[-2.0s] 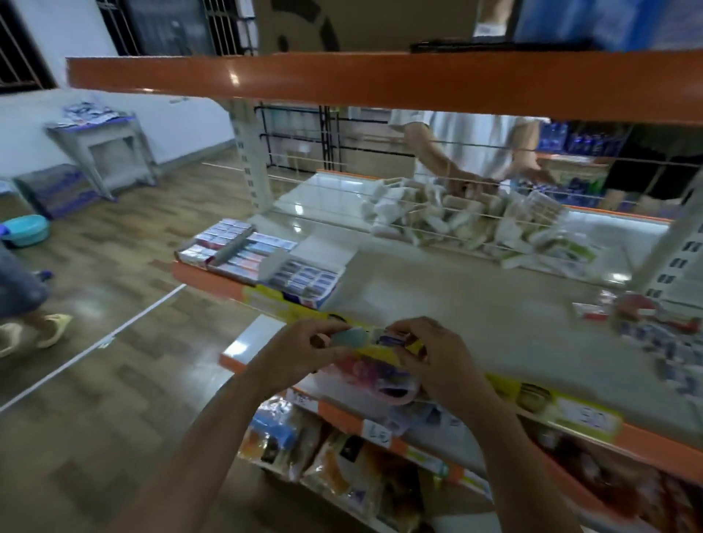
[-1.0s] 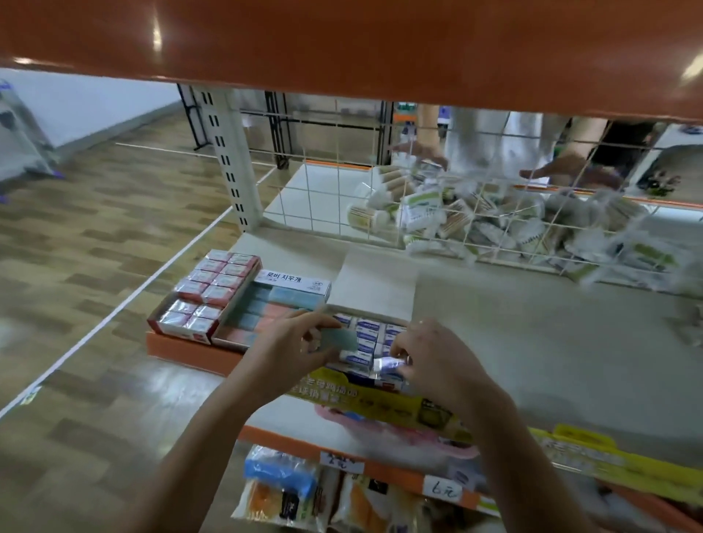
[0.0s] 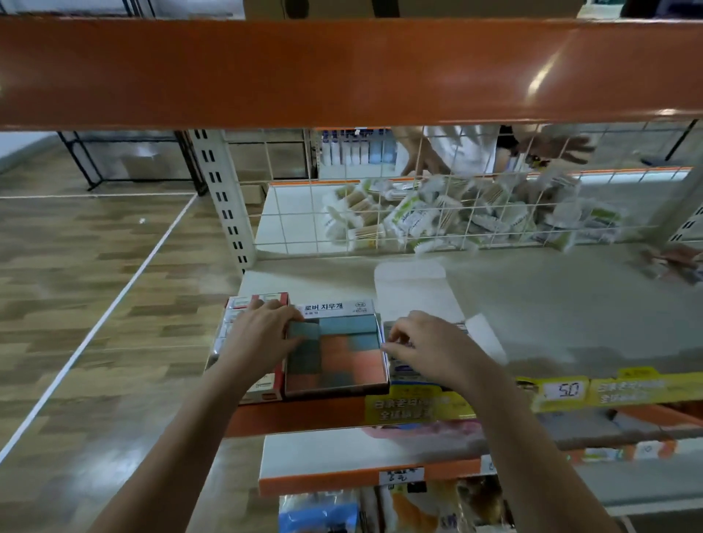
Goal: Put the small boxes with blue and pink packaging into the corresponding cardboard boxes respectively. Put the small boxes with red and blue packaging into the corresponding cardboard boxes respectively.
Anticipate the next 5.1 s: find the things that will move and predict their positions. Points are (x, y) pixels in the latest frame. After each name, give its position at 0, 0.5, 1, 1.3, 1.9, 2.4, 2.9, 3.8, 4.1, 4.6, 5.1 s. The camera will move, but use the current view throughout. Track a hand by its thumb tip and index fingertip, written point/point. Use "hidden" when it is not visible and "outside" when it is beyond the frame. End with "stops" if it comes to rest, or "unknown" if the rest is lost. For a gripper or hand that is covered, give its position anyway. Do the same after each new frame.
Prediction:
small red and white eraser box: hidden hidden hidden hidden hidden hidden (682, 252) outside outside outside outside
left hand: (305, 331)/(304, 310) (310, 325)/(310, 304) (346, 312)/(344, 299) (555, 327)/(541, 315) outside outside (682, 247)/(673, 238) outside outside outside outside
right hand: (378, 339)/(389, 339) (371, 341)/(379, 337) (396, 332)/(405, 331) (564, 341)/(566, 329) outside outside outside outside outside outside outside/(701, 329)

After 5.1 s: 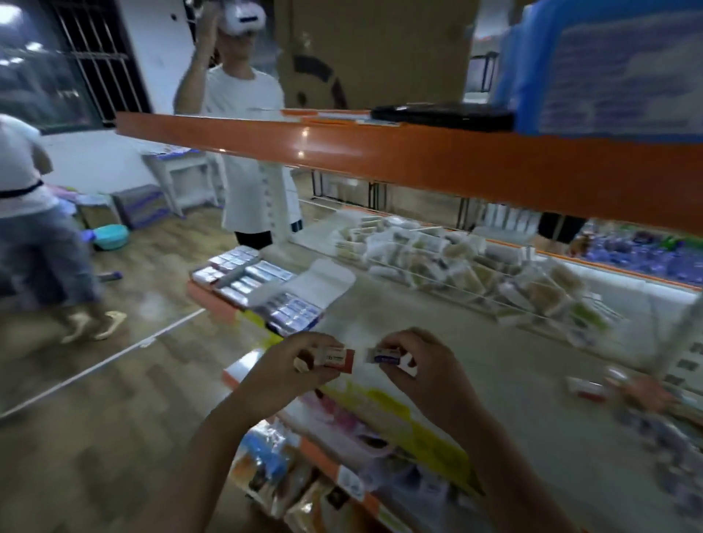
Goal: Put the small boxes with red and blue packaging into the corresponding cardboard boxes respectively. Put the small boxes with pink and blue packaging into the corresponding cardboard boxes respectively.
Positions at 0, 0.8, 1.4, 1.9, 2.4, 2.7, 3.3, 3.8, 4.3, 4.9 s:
small red and white eraser box: (335, 358) (231, 290) (236, 273) (227, 273) (218, 268) (220, 268) hidden hidden hidden hidden
small blue and white eraser box: (384, 356) (268, 302) (266, 310) hidden hidden hidden hidden hidden hidden hidden
pink eraser: hidden hidden hidden hidden hidden hidden hidden hidden (606, 374) (651, 388)
left hand: (337, 372)/(342, 344) (236, 301)/(237, 283) (237, 283)/(239, 267) (227, 282)/(232, 268) (217, 273)/(225, 261) (220, 272)/(227, 264) (267, 257)/(280, 258) (385, 381)/(409, 372) (567, 452)/(593, 438) (637, 389)/(655, 383)
right hand: (382, 359)/(378, 347) (263, 303)/(266, 292) (266, 303)/(266, 302) (262, 302)/(262, 303) (252, 284)/(255, 288) (249, 283)/(256, 284) (274, 292)/(281, 296) (396, 430)/(424, 418) outside outside

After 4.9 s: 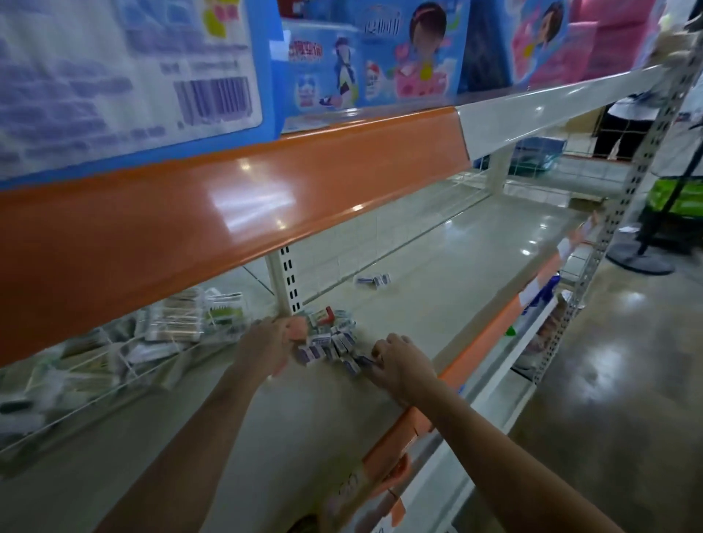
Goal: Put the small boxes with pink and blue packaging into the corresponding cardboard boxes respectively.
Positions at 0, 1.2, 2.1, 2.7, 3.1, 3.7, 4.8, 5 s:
pink eraser: (295, 327) (426, 301) (456, 309) (325, 466) hidden hidden hidden hidden
small blue and white eraser box: (366, 362) (463, 301) (487, 303) (362, 418) outside outside hidden hidden
left hand: (290, 334)/(292, 320) (417, 322)/(414, 302) (452, 325)/(448, 300) (315, 476)/(312, 443) unknown
right hand: (363, 356)/(376, 350) (470, 308)/(468, 291) (495, 310)/(489, 296) (374, 415)/(366, 413) outside outside unknown

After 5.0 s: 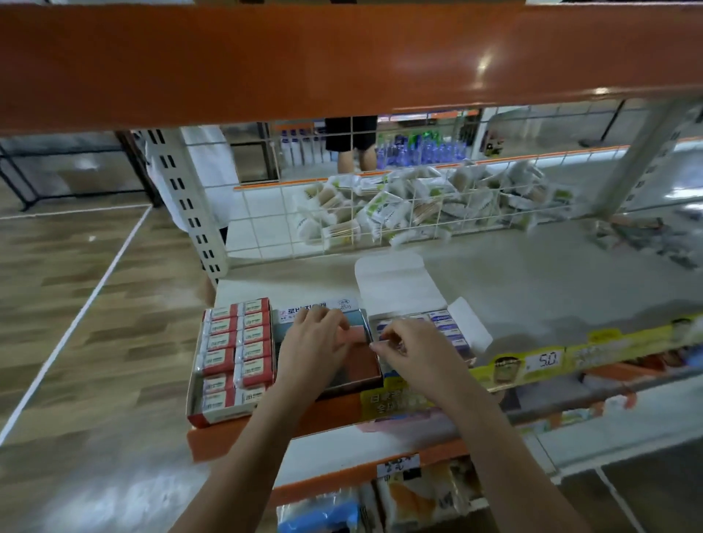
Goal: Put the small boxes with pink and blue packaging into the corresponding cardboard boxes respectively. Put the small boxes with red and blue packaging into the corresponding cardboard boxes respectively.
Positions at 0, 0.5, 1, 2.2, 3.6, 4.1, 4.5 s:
small red and white eraser box: hidden hidden hidden (649, 221) outside outside outside
left hand: (353, 331)/(352, 322) (368, 301)/(366, 294) (623, 294)/(611, 274) (649, 218)/(645, 213) outside outside outside
right hand: (369, 338)/(377, 337) (398, 323)/(400, 321) (631, 309)/(628, 295) outside outside outside outside

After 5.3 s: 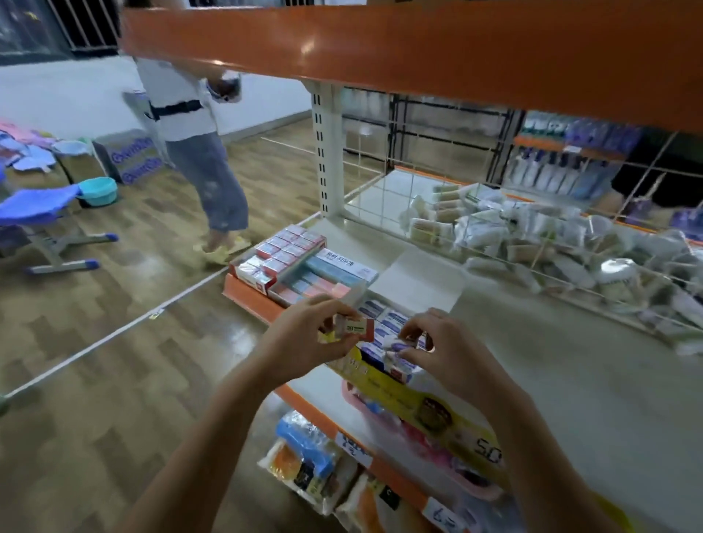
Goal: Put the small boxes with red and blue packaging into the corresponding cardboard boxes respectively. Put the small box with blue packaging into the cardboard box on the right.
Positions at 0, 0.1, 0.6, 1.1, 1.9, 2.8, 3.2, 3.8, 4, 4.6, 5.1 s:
small red and white eraser box: (355, 327) (357, 323) (369, 325) (361, 331) (259, 260) (266, 238) hidden hidden hidden hidden hidden
small blue and white eraser box: (398, 345) (400, 349) (396, 364) (394, 363) hidden hidden hidden hidden hidden hidden hidden
left hand: (357, 340)/(362, 315) (359, 336)/(363, 312) (367, 335)/(377, 315) (358, 337)/(372, 320) (256, 270)/(264, 254) (274, 242)/(281, 238) (428, 275)/(437, 261) outside outside outside outside
right hand: (396, 348)/(399, 335) (397, 350)/(401, 338) (392, 356)/(398, 348) (396, 353)/(391, 353) (294, 282)/(300, 280) (291, 258)/(304, 253) (442, 296)/(457, 276) outside outside outside outside

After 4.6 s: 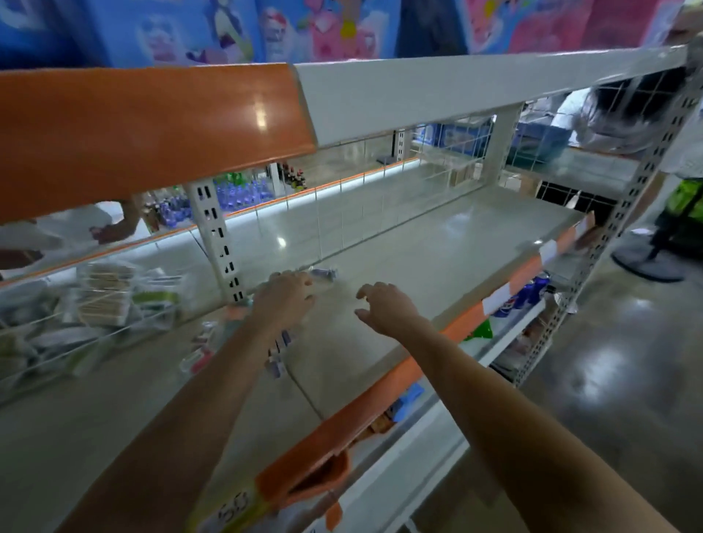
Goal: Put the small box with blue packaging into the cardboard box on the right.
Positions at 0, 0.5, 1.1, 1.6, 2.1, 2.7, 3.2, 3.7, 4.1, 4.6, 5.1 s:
small blue and white eraser box: (316, 271) (321, 270) (314, 276) (202, 375) outside hidden hidden hidden hidden hidden hidden
small blue and white eraser box: (330, 275) (337, 271) (334, 271) (219, 349) outside outside outside outside hidden hidden hidden
left hand: (314, 292)/(308, 278) (310, 272)/(313, 261) (307, 278)/(299, 274) (195, 391)/(175, 394) outside unknown
right hand: (355, 308)/(359, 292) (327, 277)/(342, 262) (335, 272)/(331, 272) (226, 350)/(206, 344) outside outside outside outside outside outside outside

